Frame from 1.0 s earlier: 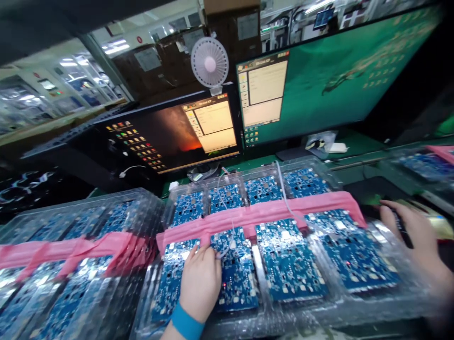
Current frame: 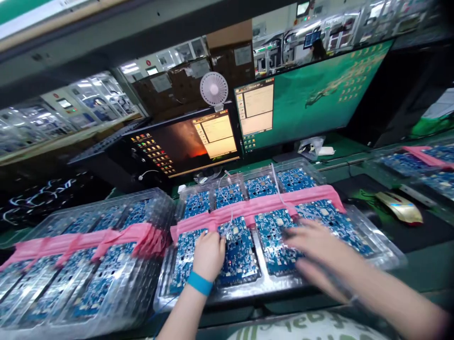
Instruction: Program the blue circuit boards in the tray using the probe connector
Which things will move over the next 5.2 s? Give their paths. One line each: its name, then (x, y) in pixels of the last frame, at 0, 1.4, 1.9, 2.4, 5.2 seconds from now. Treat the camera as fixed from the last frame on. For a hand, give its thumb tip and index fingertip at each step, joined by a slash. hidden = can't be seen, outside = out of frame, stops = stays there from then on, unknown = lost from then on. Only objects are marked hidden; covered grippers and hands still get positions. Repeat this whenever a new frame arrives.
black marker pen: hidden (393, 226) (364, 212) (374, 214) hidden
left hand: (222, 236)/(221, 243) (255, 254)/(258, 247) unknown

